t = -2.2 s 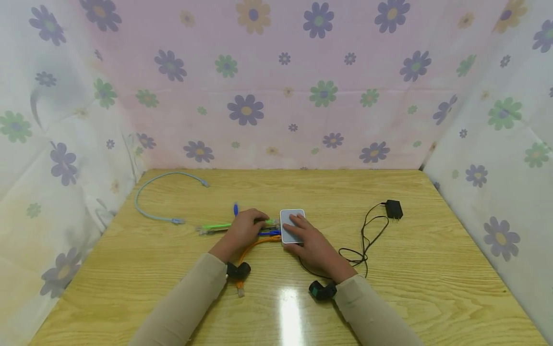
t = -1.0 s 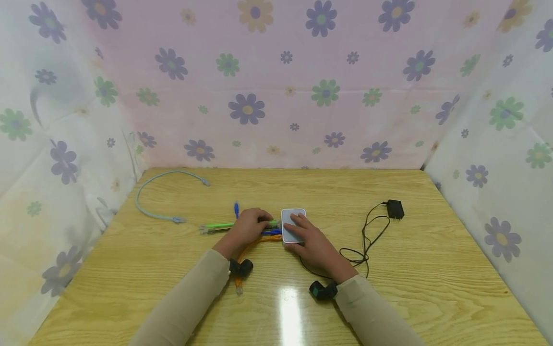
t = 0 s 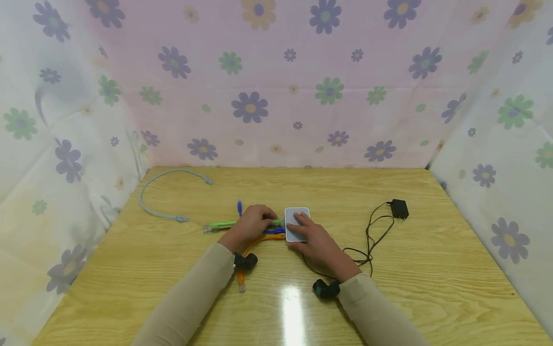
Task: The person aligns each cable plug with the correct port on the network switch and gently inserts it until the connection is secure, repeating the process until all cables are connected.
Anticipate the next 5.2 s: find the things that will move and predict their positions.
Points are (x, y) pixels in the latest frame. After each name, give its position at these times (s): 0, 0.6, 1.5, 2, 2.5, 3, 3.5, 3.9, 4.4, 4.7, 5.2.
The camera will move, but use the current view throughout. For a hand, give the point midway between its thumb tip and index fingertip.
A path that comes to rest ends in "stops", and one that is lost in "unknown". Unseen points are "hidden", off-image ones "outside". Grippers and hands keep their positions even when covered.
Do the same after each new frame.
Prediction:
left hand: (271, 220) (271, 221) (262, 220) (249, 219) (233, 217) (212, 214) (197, 215) (185, 217) (173, 217) (175, 219) (185, 214)

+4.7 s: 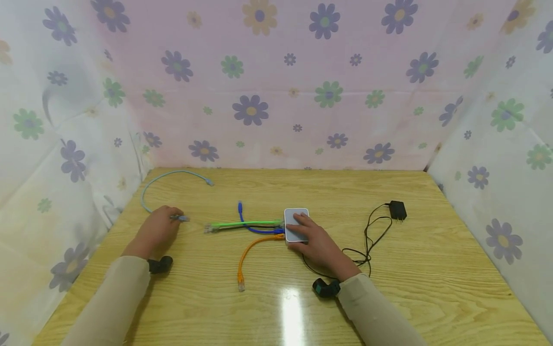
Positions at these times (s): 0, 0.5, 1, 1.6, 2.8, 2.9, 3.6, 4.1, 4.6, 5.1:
light blue ethernet cable: (155, 180) (159, 179) (166, 178) (177, 179) (196, 181) (197, 181) (207, 180) (215, 180) (219, 181) (222, 181)
left hand: (177, 219) (187, 214) (196, 210) (209, 207) (236, 208) (237, 208) (250, 211) (259, 213) (265, 213) (269, 215)

